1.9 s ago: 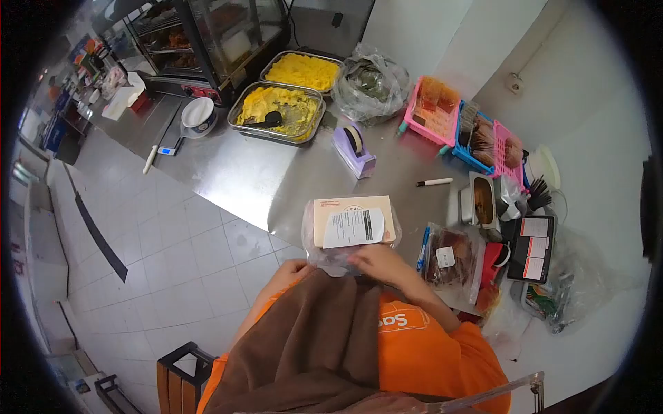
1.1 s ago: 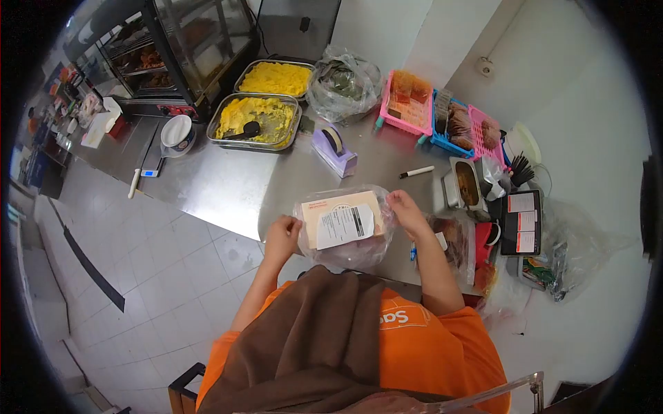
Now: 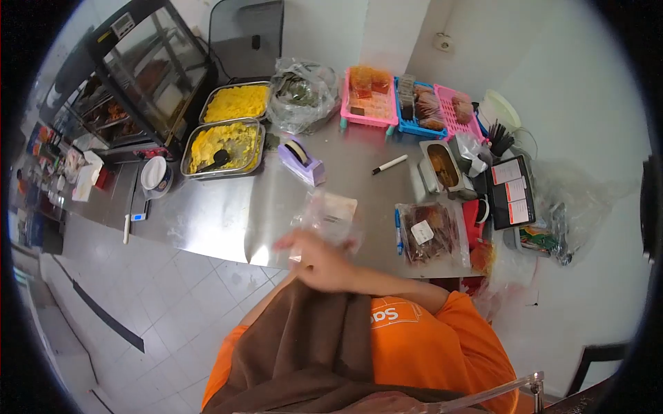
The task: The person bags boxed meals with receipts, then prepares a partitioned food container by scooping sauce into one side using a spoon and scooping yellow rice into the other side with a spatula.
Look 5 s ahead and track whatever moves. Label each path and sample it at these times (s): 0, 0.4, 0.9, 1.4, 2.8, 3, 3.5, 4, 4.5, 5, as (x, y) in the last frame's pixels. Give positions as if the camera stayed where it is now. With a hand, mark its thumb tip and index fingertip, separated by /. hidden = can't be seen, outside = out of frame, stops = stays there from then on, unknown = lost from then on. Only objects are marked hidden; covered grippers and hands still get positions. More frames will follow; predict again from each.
clear plastic bag of meal boxes with receipt: (327, 220) (343, 224) (385, 212) (351, 208) (352, 217) (353, 217) (358, 215) (351, 215) (357, 211) (356, 207)
left hand: (355, 252)/(340, 218) (315, 192)/(322, 192) (357, 199)/(355, 192) (335, 200)/(331, 204) (348, 222)/(345, 221) (350, 222)/(345, 222) (354, 223)/(349, 224) (342, 219)/(343, 216) (350, 226)/(350, 218) (354, 224)/(354, 218)
right hand: (293, 263)/(280, 245) (389, 215)/(386, 200) (401, 238)/(392, 248) (473, 182)/(471, 183) (483, 173)/(485, 174) (491, 174)/(492, 173) (502, 198)/(509, 195) (398, 197)/(395, 189) (379, 223)/(378, 220) (363, 218)/(361, 214)

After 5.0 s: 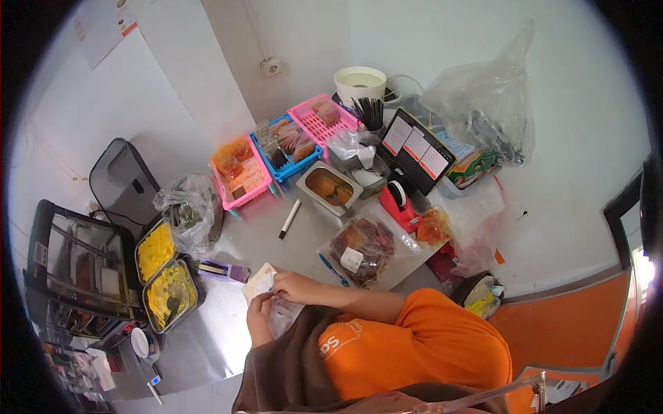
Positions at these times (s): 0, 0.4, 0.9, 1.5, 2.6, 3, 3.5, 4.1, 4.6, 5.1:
clear plastic bag of meal boxes with receipt: (267, 292) (269, 293) (262, 296) (266, 295) (280, 283) (281, 283) (280, 282) (285, 281) (269, 287) hidden
left hand: (275, 307)/(272, 302) (266, 303)/(264, 300) (266, 305)/(262, 303) (268, 305)/(265, 304) (271, 301)/(268, 301) (272, 301)/(267, 302) (272, 301)/(267, 301) (274, 297)/(269, 296) (288, 293)/(277, 284) (256, 412)/(255, 410)
right hand: (279, 296)/(276, 294) (277, 312)/(274, 309) (275, 301)/(267, 295) (279, 301)/(278, 301) (388, 167)/(392, 156) (387, 161)/(394, 150) (380, 164)/(390, 157) (447, 199)/(447, 203) (325, 270)/(331, 269) (213, 405)/(215, 402)

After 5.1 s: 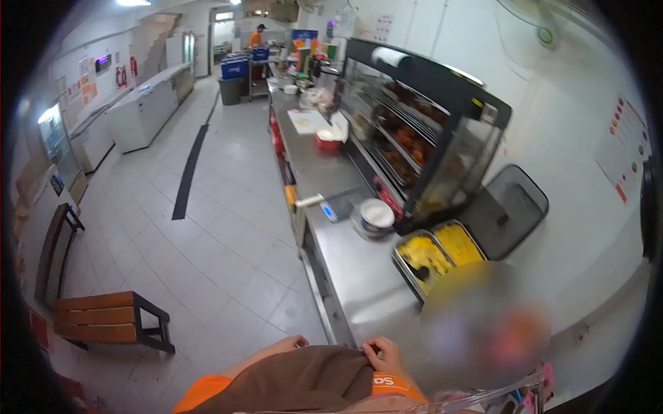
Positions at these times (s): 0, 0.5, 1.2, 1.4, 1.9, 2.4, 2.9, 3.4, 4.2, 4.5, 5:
red and cream meal box with rice: (330, 136) (330, 136) (330, 136) (330, 136) (330, 136) (330, 136) (330, 136) (330, 136) (315, 154) (312, 155) (311, 160)
left hand: (309, 350)/(306, 344) (254, 278)/(253, 274) (268, 164)/(267, 166) (271, 151)/(271, 152) (280, 140)/(281, 139) (282, 140)/(281, 139) (282, 139)/(282, 137) (296, 127)/(297, 122) (305, 129)/(306, 128) (302, 133)/(306, 132) (305, 139)/(311, 138)
right hand: (365, 345)/(366, 347) (308, 203)/(311, 205) (376, 48)/(378, 44) (388, 53)/(389, 49) (385, 54)/(387, 48) (384, 57)/(386, 47) (381, 55)/(383, 47) (344, 73)/(346, 68) (329, 145)/(337, 140) (312, 153)/(317, 150) (323, 147)/(325, 148)

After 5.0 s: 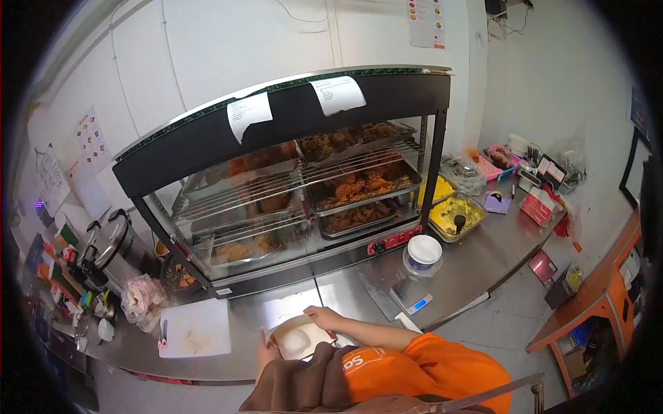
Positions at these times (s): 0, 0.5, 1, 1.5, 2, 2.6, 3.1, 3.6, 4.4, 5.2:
red and cream meal box with rice: (299, 338) (300, 337) (300, 337) (294, 336) (259, 318) (250, 316) stops
steel sauce pan: hidden hidden hidden hidden hidden (407, 208) (385, 273) (364, 308) (351, 294) (356, 301)
steel pan lid: hidden hidden hidden hidden hidden hidden (385, 250) (346, 282) (310, 318) (311, 319)
left hand: (270, 343)/(264, 334) (288, 348)/(276, 332) (289, 358)/(281, 337) (292, 361)/(278, 336) (266, 335)/(248, 323) (327, 325)/(321, 317) (362, 276)/(353, 273) (350, 286)/(344, 282) (321, 317)/(317, 322) (349, 337)/(345, 331)
right hand: (308, 314)/(304, 312) (320, 328)/(311, 315) (317, 345)/(303, 325) (312, 341)/(298, 334) (402, 210)/(401, 208) (408, 202)/(407, 202) (403, 277)/(404, 278) (370, 315)/(369, 318) (365, 317)/(357, 308) (387, 315)/(375, 311)

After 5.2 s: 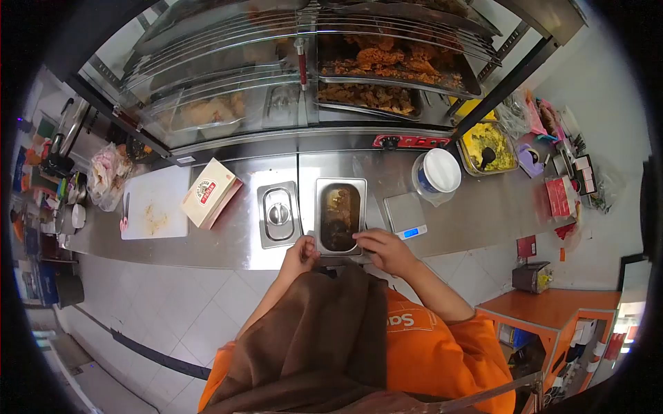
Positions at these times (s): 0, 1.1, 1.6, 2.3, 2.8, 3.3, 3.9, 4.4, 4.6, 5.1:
steel sauce pan: (340, 215) (344, 208) (345, 201) (347, 204) (346, 204) (341, 211) (340, 215) (346, 216) (344, 215) (352, 217)
black long-handled spoon: (347, 230) (342, 221) (344, 218) (344, 218) (344, 218) (343, 217) (358, 240) (376, 224) (358, 244) (363, 241)
white partitioned food bowl: (439, 173) (439, 173) (437, 171) (413, 201) (409, 195) stops
left hand: (318, 253)/(315, 244) (320, 246)/(317, 236) (318, 235)/(315, 226) (320, 238)/(318, 230) (320, 239)/(317, 227) (327, 251)/(323, 242) (329, 254)/(326, 249) (333, 253)/(330, 250) stops
right hand: (372, 252)/(359, 244) (366, 259)/(354, 246) (446, 196)/(456, 194) (428, 226)/(429, 216) (427, 242)/(425, 232) (369, 257)/(358, 246) (367, 245)/(361, 238) (384, 223)/(376, 225) (371, 255)/(367, 248) (373, 247)/(367, 246)

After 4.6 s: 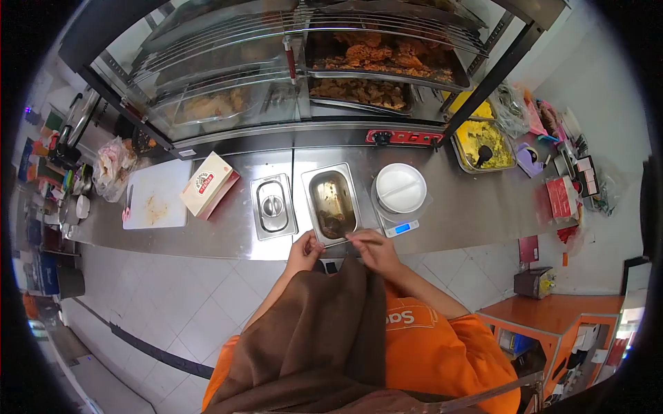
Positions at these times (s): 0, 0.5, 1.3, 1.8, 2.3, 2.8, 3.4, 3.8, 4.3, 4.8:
black long-handled spoon: (346, 234) (351, 232) (413, 190) (417, 170) (431, 177) (346, 233) (346, 229) (349, 217) (348, 218) (335, 226)
right hand: (356, 242)/(353, 235) (358, 235)/(353, 234) (445, 193)/(434, 191) (427, 172)/(426, 172) (454, 179)/(442, 179) (356, 246)/(353, 239) (352, 233)/(350, 228) (358, 218)/(357, 213) (360, 220)/(358, 212) (342, 241)/(337, 235)

